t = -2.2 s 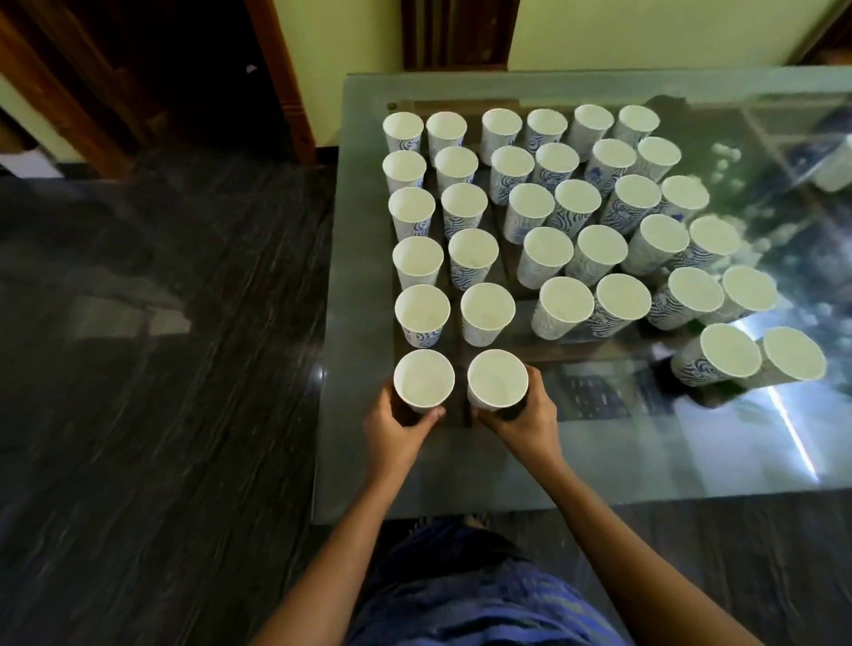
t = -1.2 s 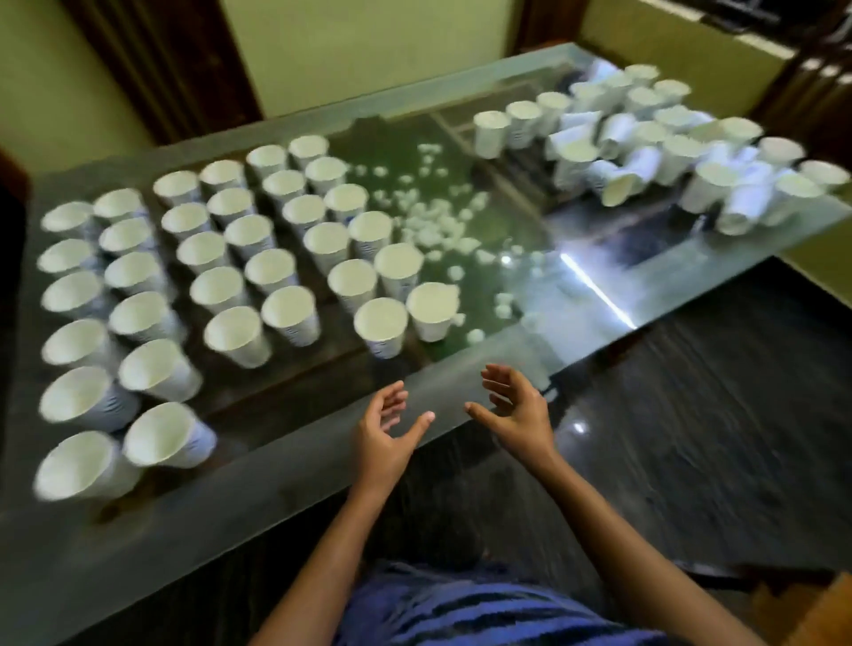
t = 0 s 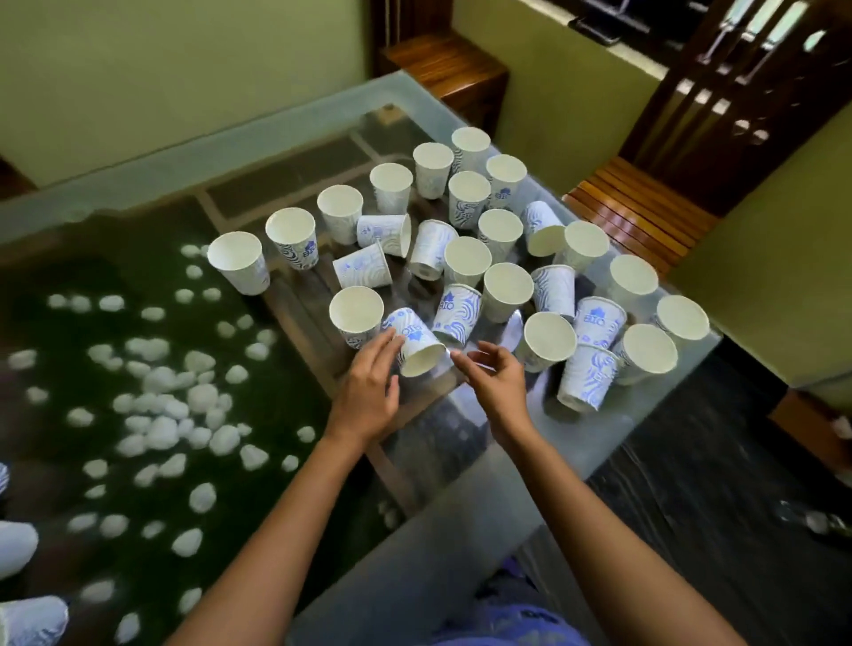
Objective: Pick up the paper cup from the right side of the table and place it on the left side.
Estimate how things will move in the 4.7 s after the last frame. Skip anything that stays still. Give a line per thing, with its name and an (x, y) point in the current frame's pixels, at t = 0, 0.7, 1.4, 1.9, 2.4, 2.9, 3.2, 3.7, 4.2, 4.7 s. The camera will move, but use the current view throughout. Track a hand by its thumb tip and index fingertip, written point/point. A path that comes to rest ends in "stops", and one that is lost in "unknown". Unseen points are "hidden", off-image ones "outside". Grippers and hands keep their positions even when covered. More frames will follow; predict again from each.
white paper cup with blue print: (413, 341) (424, 372) (336, 473) outside outside outside outside stops
white paper cup with blue print: (457, 314) (455, 330) (400, 393) outside outside outside outside outside stops
left hand: (388, 376)/(395, 337) (407, 414)/(414, 364) (369, 482)/(314, 485) outside outside outside outside outside outside outside/(191, 634)
right hand: (452, 356)/(474, 348) (447, 341)/(457, 332) (404, 434)/(405, 383) outside outside outside outside outside outside outside/(333, 609)

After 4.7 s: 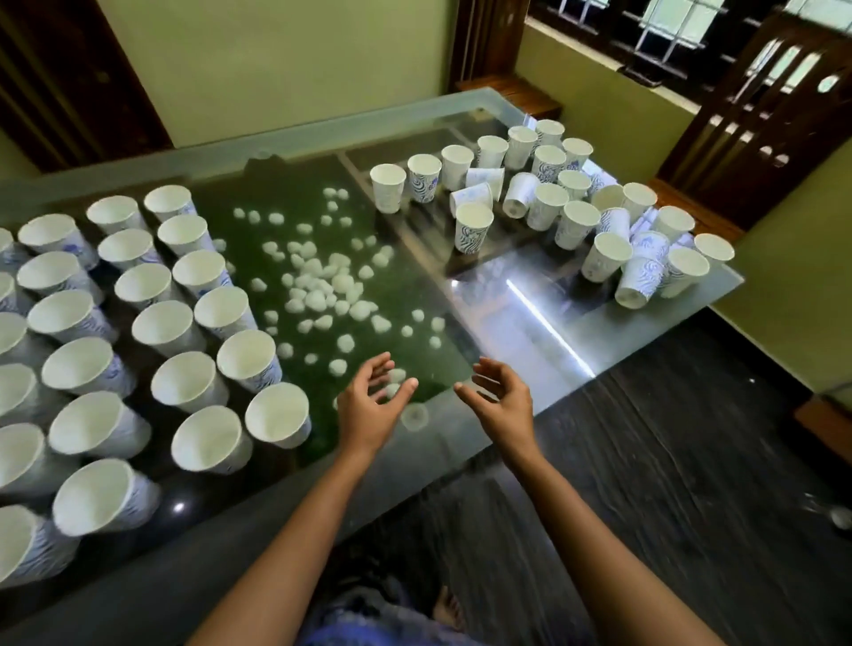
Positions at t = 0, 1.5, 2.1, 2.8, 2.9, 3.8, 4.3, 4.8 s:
white paper cup with blue print: (473, 226) (424, 217) (405, 215) (245, 210) (236, 213) (241, 228) stops
white paper cup with blue print: (470, 198) (460, 206) (452, 206) (266, 186) (246, 187) (227, 198) stops
left hand: (415, 378)/(393, 352) (441, 226)/(407, 217) (422, 221)/(388, 216) (266, 211)/(223, 215) (259, 213)/(217, 220) (288, 234)/(246, 242) (403, 208)/(365, 201) (398, 200)/(368, 196)
right hand: (455, 383)/(476, 359) (475, 224)/(465, 210) (445, 225)/(455, 190) (263, 205)/(265, 174) (248, 208)/(247, 174) (310, 223)/(307, 190) (424, 199)/(438, 185) (409, 195)/(425, 176)

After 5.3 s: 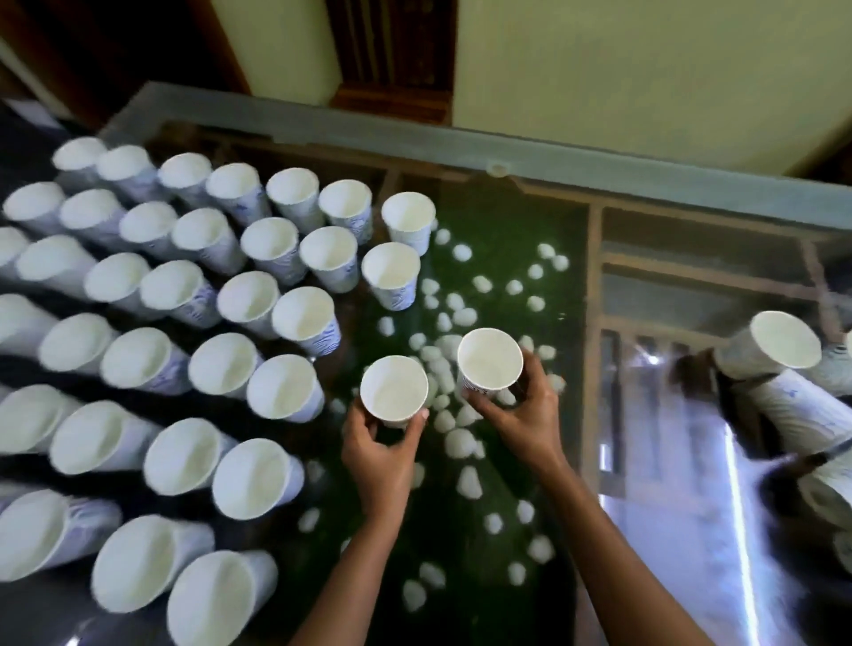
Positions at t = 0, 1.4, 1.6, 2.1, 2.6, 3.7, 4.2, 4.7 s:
white paper cup with blue print: (394, 392) (366, 409) stops
white paper cup with blue print: (489, 362) (388, 344) stops
white paper cup with blue print: (801, 410) (801, 410) (801, 410) (804, 414) (795, 421) (730, 431) (468, 502) (321, 578)
white paper cup with blue print: (829, 489) (829, 489) (829, 489) (829, 489) outside (800, 474) (570, 492) (381, 495)
left hand: (425, 413)/(378, 391) (619, 489)/(587, 442) (729, 486)/(713, 432) (800, 444)/(851, 400) (814, 460)/(810, 396) (760, 470)/(708, 410) (499, 537)/(446, 492) (358, 606)/(285, 571)
right hand: (464, 395)/(498, 350) (668, 469)/(710, 439) (785, 488)/(824, 475) outside outside (793, 479)/(820, 480) (547, 542)/(592, 490) (364, 551)/(388, 474)

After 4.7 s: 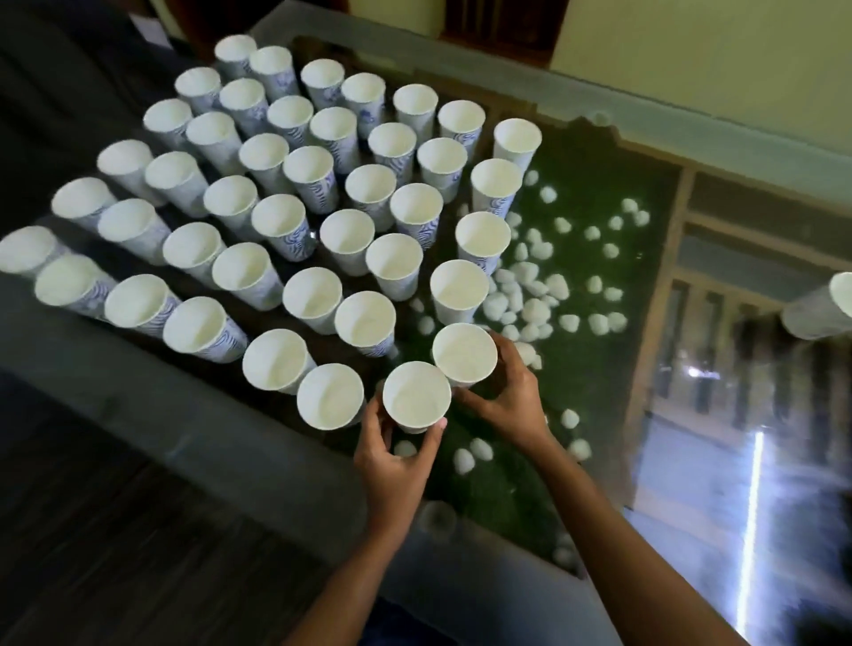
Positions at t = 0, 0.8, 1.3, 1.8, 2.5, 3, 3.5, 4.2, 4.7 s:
white paper cup with blue print: (415, 397) (400, 428) stops
white paper cup with blue print: (465, 356) (432, 362) stops
white paper cup with blue print: (821, 308) (821, 308) (821, 308) (821, 308) (790, 281) (600, 224) (538, 214) stops
white paper cup with blue print: outside outside outside outside outside (694, 238) (576, 172) (562, 171) (562, 171)
left hand: (441, 424)/(387, 388) (427, 474)/(376, 441) (545, 479)/(507, 428) (794, 389)/(758, 333) (832, 303)/(788, 253) (635, 232)/(585, 204) (566, 216)/(519, 199) (608, 274)/(564, 252) outside/(830, 420)
right hand: (447, 391)/(476, 336) (435, 408)/(463, 347) (574, 420)/(600, 377) (822, 387)/outside (830, 319)/outside (657, 254)/(704, 224) (562, 195)/(592, 158) (635, 258)/(663, 227) outside

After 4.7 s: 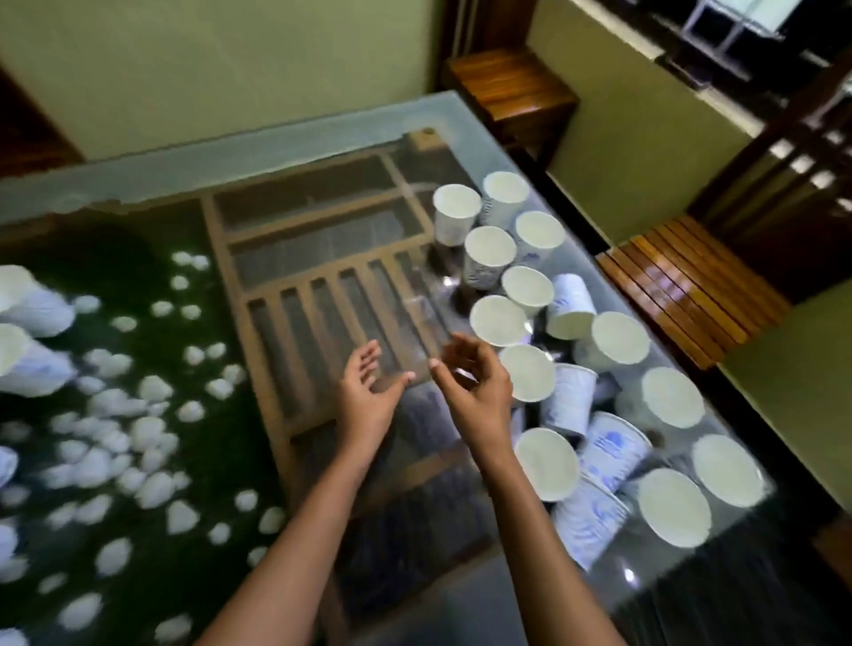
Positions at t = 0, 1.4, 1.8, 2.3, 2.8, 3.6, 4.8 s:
white paper cup with blue print: (499, 324) (220, 428) (71, 503) (45, 506) stops
white paper cup with blue print: (527, 374) (338, 411) (215, 422) (61, 420) (45, 429) stops
white paper cup with blue print: (545, 464) (545, 464) (545, 464) (545, 464) (545, 464) (545, 464) (351, 507)
white paper cup with blue print: (587, 521) (587, 521) (587, 521) (587, 521) (587, 521) (587, 521) (455, 533)
left hand: (411, 376)/(377, 344) (254, 446)/(191, 419) (112, 513)/(24, 512) (77, 512)/outside (103, 542)/(27, 544) (469, 522)/(442, 454) (374, 550)/(329, 504)
right hand: (432, 364)/(448, 338) (321, 457)/(348, 376) (187, 479)/(196, 408) (31, 470)/(47, 396) (90, 477)/(103, 398) (496, 555)/(522, 528) (432, 586)/(464, 521)

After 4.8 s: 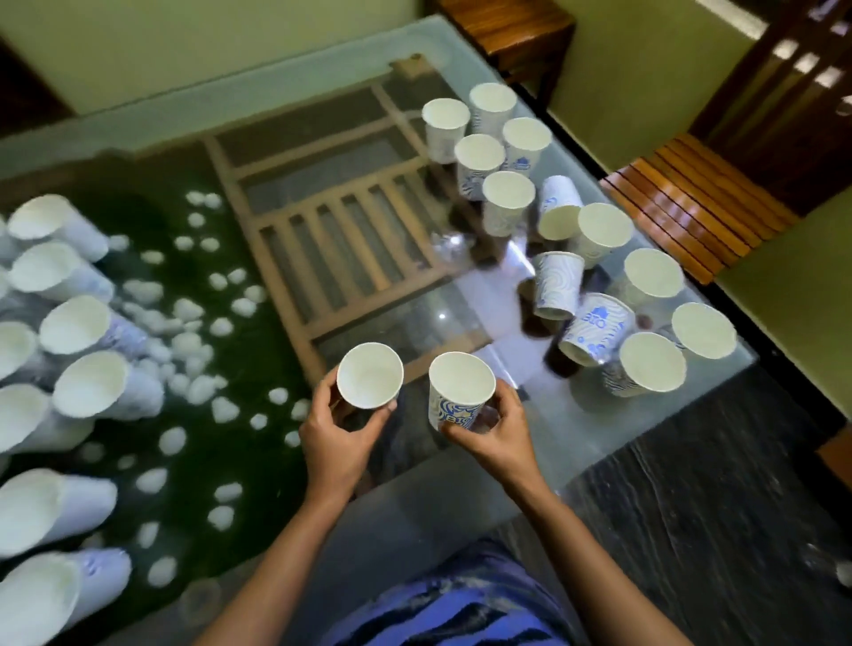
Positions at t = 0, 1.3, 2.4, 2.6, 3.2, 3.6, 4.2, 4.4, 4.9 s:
white paper cup with blue print: (369, 378) (167, 524) (174, 523) (174, 523) (174, 523) (174, 523) (174, 523) (174, 523) hidden
white paper cup with blue print: (459, 390) (137, 458) (153, 465) (153, 465) (153, 465) (153, 465) (153, 465) (153, 465) hidden
white paper cup with blue print: (558, 284) (558, 284) (558, 284) (558, 284) (531, 285) (468, 299) (448, 294) (377, 282) (176, 204)
white paper cup with blue print: (596, 329) (596, 329) (596, 329) (596, 329) (584, 298) (547, 297) (507, 299) (441, 283) (253, 207)
left hand: (390, 405)/(349, 370) (207, 552)/(134, 551) (535, 367)/(513, 338) (567, 312)/(540, 293) (541, 299)/(501, 271) (484, 326)/(439, 297) (470, 315)/(423, 286) (403, 298)/(353, 280) (203, 209)/(145, 206)
right hand: (440, 431)/(468, 386) (169, 496)/(168, 425) (588, 366)/(609, 337) (623, 317)/(632, 288) (591, 320)/(574, 281) (546, 318)/(545, 274) (496, 325)/(521, 282) (436, 313)/(449, 266) (238, 231)/(250, 187)

